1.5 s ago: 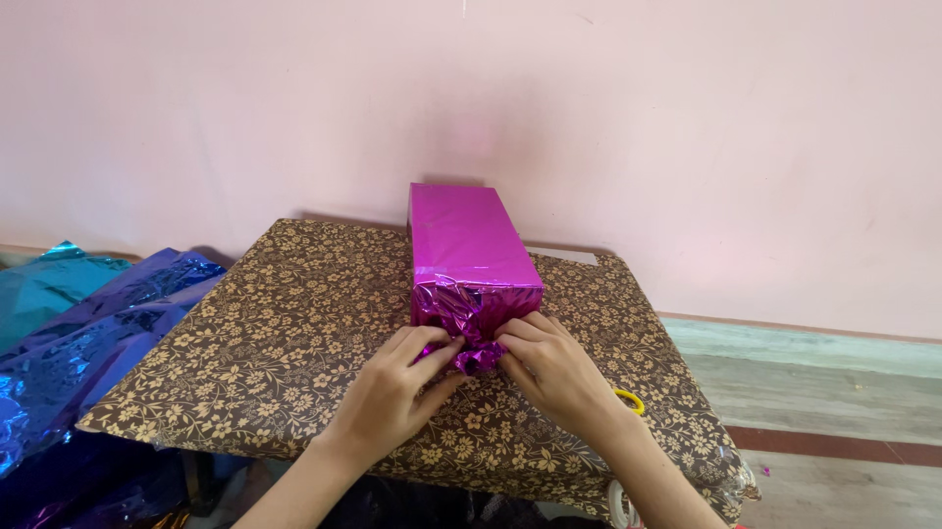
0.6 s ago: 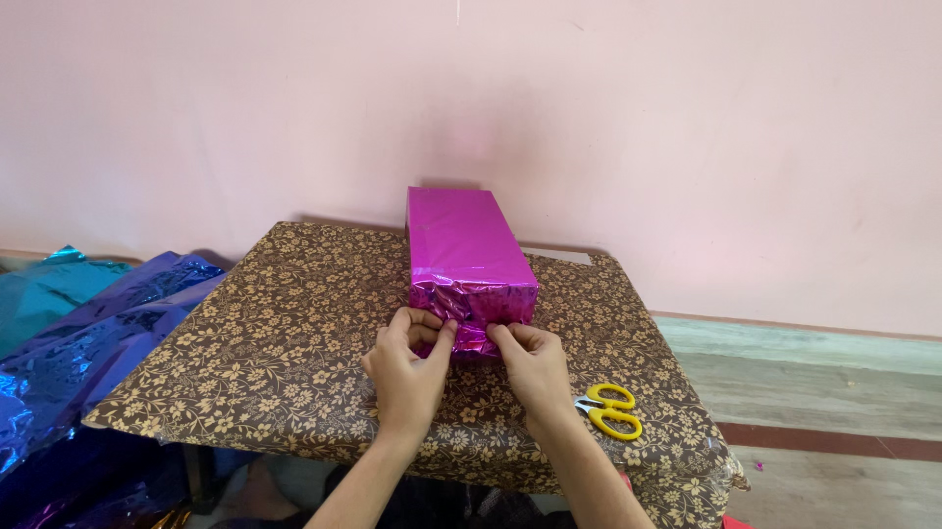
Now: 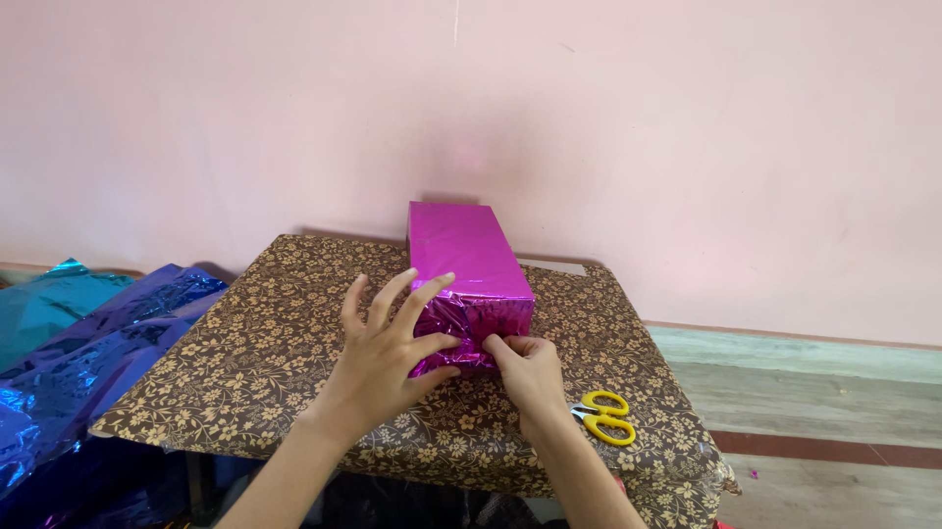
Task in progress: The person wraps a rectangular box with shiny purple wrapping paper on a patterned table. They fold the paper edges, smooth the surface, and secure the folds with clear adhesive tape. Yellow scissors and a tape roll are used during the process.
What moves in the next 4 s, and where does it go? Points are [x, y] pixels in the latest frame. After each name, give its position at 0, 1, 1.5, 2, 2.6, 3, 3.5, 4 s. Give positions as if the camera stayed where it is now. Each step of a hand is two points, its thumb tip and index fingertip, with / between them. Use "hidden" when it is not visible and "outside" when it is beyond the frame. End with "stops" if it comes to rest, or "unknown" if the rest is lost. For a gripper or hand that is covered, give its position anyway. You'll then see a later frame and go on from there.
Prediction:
left hand: [460, 377]/[449, 346] [459, 360]/[452, 348] [436, 367]/[420, 320] [449, 370]/[433, 329] [450, 355]/[440, 340] [446, 350]/[434, 342] [447, 353]/[451, 283] [481, 362]/[483, 290]
right hand: [489, 339]/[480, 349] [483, 374]/[487, 348] [482, 365]/[489, 354] [478, 366]/[488, 353] [479, 361]/[486, 348] [468, 359]/[481, 337] [469, 352]/[481, 337] [490, 359]/[489, 346]

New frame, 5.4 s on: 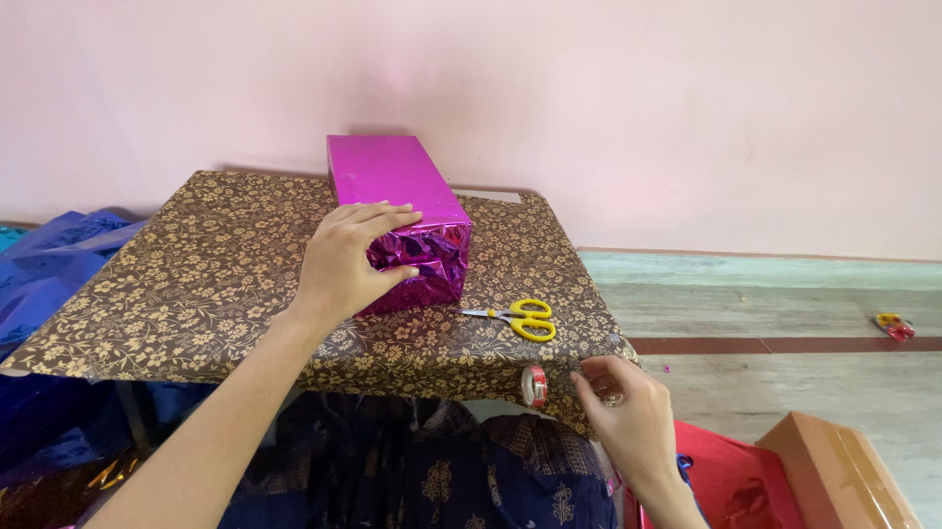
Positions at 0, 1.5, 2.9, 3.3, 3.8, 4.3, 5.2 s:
red and white tape roll: [534, 386] hidden outside [378, 505] [414, 340] [425, 309] [441, 320]
right hand: [578, 380]/[585, 371] [561, 334]/[559, 320] [392, 518]/[395, 504] [391, 494]/[394, 485] [443, 355]/[440, 319] [445, 324]/[442, 295] [452, 324]/[469, 310]

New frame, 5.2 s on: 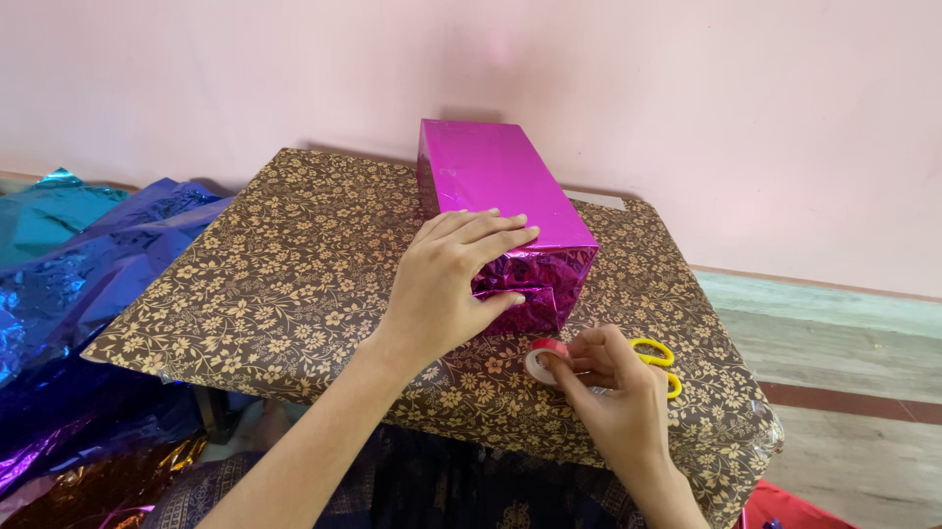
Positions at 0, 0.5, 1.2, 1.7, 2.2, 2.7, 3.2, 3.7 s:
right hand: [552, 360]/[572, 345] [544, 365]/[548, 336] [543, 364]/[545, 343] [545, 361]/[566, 333] [537, 365]/[550, 353] [542, 364]/[553, 342] [540, 361]/[556, 348] [545, 362]/[561, 335]

